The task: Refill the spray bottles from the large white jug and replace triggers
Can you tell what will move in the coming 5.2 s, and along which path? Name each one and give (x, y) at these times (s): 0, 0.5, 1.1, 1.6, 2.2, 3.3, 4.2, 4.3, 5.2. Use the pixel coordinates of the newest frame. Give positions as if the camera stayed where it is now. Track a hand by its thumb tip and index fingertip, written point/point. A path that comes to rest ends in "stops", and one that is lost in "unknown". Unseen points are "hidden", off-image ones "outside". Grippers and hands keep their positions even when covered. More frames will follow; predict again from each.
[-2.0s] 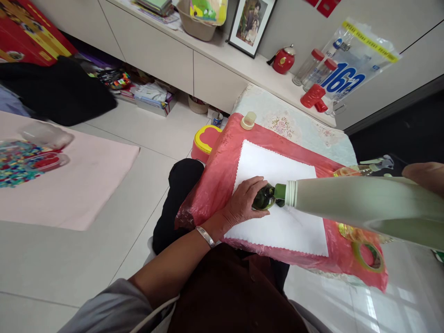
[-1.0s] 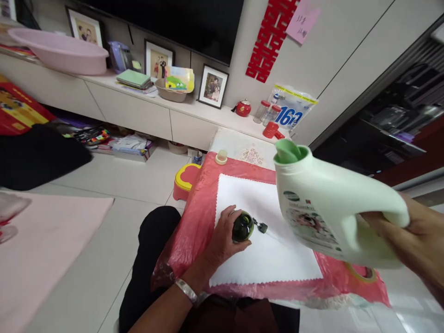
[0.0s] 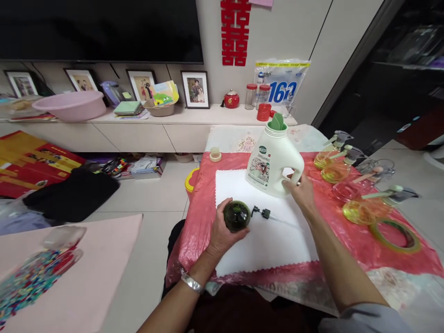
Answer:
dark pump head with tube: (264, 213) (265, 213) (291, 197) (291, 181) (249, 204) (244, 208) stops
left hand: (247, 229)/(228, 201) (244, 226)/(224, 201) (248, 232)/(230, 203) (247, 233)/(233, 204) (246, 233)/(234, 204) (244, 238)/(234, 204) (243, 217)/(241, 211) (242, 216)/(242, 211) (246, 218)/(241, 208)
right hand: (283, 177)/(291, 173) (272, 220)/(271, 211) (290, 202)/(280, 194) (290, 189)/(275, 175) (246, 213)/(242, 207) (241, 217)/(236, 208) (234, 229)/(239, 206) stops

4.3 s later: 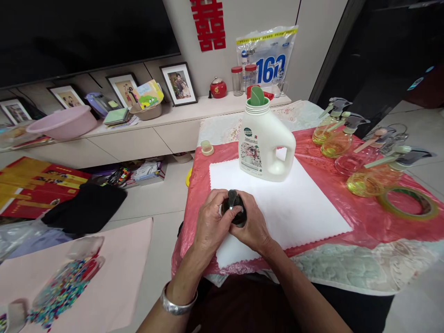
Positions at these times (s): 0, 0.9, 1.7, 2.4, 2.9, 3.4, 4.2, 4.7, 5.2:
dark green round bottle: (235, 212) (235, 212) (235, 212) (235, 212) (233, 213) (232, 210) (235, 211) (245, 207) (253, 233)
dark pump head with tube: (233, 200) (233, 199) (233, 197) (234, 197) (233, 199) (233, 200) (233, 200) (255, 183) (263, 200)
left hand: (234, 205)/(234, 200) (239, 206)/(233, 197) (236, 206)/(224, 187) (236, 207)/(225, 187) (231, 206)/(226, 190) (233, 205)/(223, 190) (234, 209)/(229, 190) (251, 231)/(231, 192) (253, 262)/(254, 211)
right hand: (229, 218)/(232, 195) (230, 220)/(233, 197) (229, 220)/(232, 199) (230, 218)/(233, 197) (230, 218)/(231, 198) (229, 221)/(233, 196) (230, 219)/(233, 197) (234, 212)/(246, 185) (267, 223)/(252, 204)

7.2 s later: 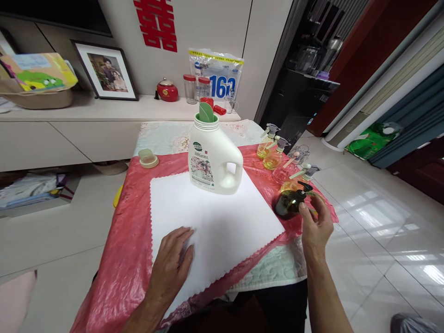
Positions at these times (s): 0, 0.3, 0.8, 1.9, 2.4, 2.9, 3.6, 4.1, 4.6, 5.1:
left hand: (189, 245)/(193, 232) (187, 245)/(194, 232) (180, 253)/(187, 222) (173, 261)/(169, 222) (173, 263)/(167, 227) (173, 263)/(173, 231) (175, 260)/(175, 229) (171, 258)/(178, 222) (178, 236)/(181, 222) (177, 236)/(180, 223)
right hand: (302, 203)/(312, 196) (273, 223)/(279, 212) (208, 244)/(206, 228) (211, 250)/(208, 218) (212, 251)/(207, 218) (211, 253)/(204, 222) (209, 252)/(203, 221) (208, 252)/(200, 221) (238, 176)/(249, 157) (233, 160)/(237, 158)

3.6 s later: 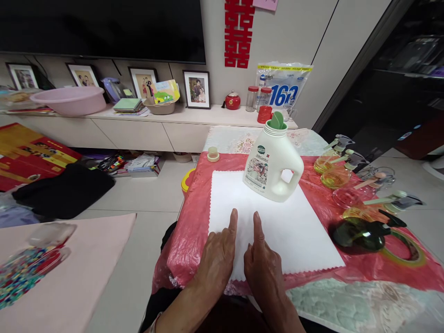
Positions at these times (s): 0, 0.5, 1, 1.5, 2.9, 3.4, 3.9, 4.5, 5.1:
large white detergent jug: (272, 163) (272, 163) (272, 163) (272, 163) (264, 181) stops
dark green round bottle: (357, 235) (357, 235) (357, 235) (357, 235) (357, 235) (357, 233) (361, 240) (266, 251) (245, 273)
dark pump head with tube: (388, 223) (388, 223) (388, 223) (388, 223) (388, 223) (386, 221) (404, 227) (275, 225) (241, 247)
left hand: (225, 241)/(233, 214) (222, 238)/(233, 211) (227, 223)/(231, 212) (227, 222)/(231, 212) (229, 222)/(231, 212) (229, 222)/(231, 212) (229, 222)/(230, 212) (223, 230)/(231, 219) (246, 258)/(258, 248)
right hand: (257, 246)/(260, 216) (256, 246)/(254, 215) (297, 184)/(312, 168) (291, 168)/(294, 167) (365, 248)/(387, 245) (333, 225)/(401, 235) (337, 235)/(408, 235) (260, 265)/(281, 223) (254, 277)/(252, 229)

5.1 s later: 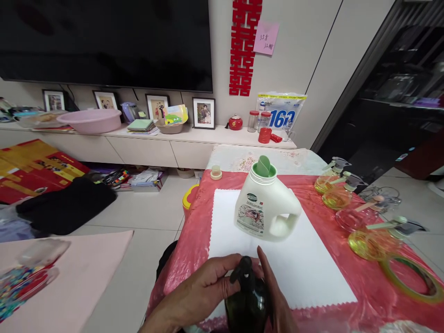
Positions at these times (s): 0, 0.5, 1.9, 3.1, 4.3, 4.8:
dark green round bottle: (247, 303) (247, 301) (245, 302) (245, 301) (286, 278) (324, 197)
dark pump head with tube: (243, 271) (246, 270) (245, 268) (244, 272) (217, 224) (219, 232)
left hand: (249, 284)/(261, 273) (259, 308)/(257, 271) (251, 297)/(261, 277) (248, 298)/(257, 271) (224, 226)/(221, 221) (228, 235)/(223, 229)
right hand: (257, 308)/(254, 251) (251, 299)/(251, 252) (250, 301)/(245, 254) (253, 292)/(247, 256) (277, 291)/(300, 242) (309, 205)/(327, 168)

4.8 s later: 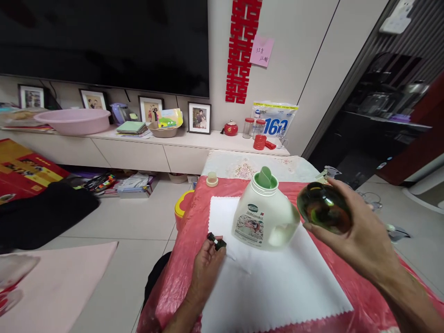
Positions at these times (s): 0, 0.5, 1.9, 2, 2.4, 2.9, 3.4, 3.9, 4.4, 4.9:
dark green round bottle: (324, 208) (304, 182) (302, 171) (302, 170) (305, 169) (306, 168) (304, 168) (302, 168) stops
right hand: (311, 216)/(327, 180) (300, 194)/(300, 160) (312, 184)/(291, 156) (313, 182)/(291, 155) (314, 179)/(293, 154) (315, 177)/(293, 152) (315, 176)/(291, 154) (314, 173)/(289, 156) (311, 172)/(286, 156) (310, 173)/(283, 159)

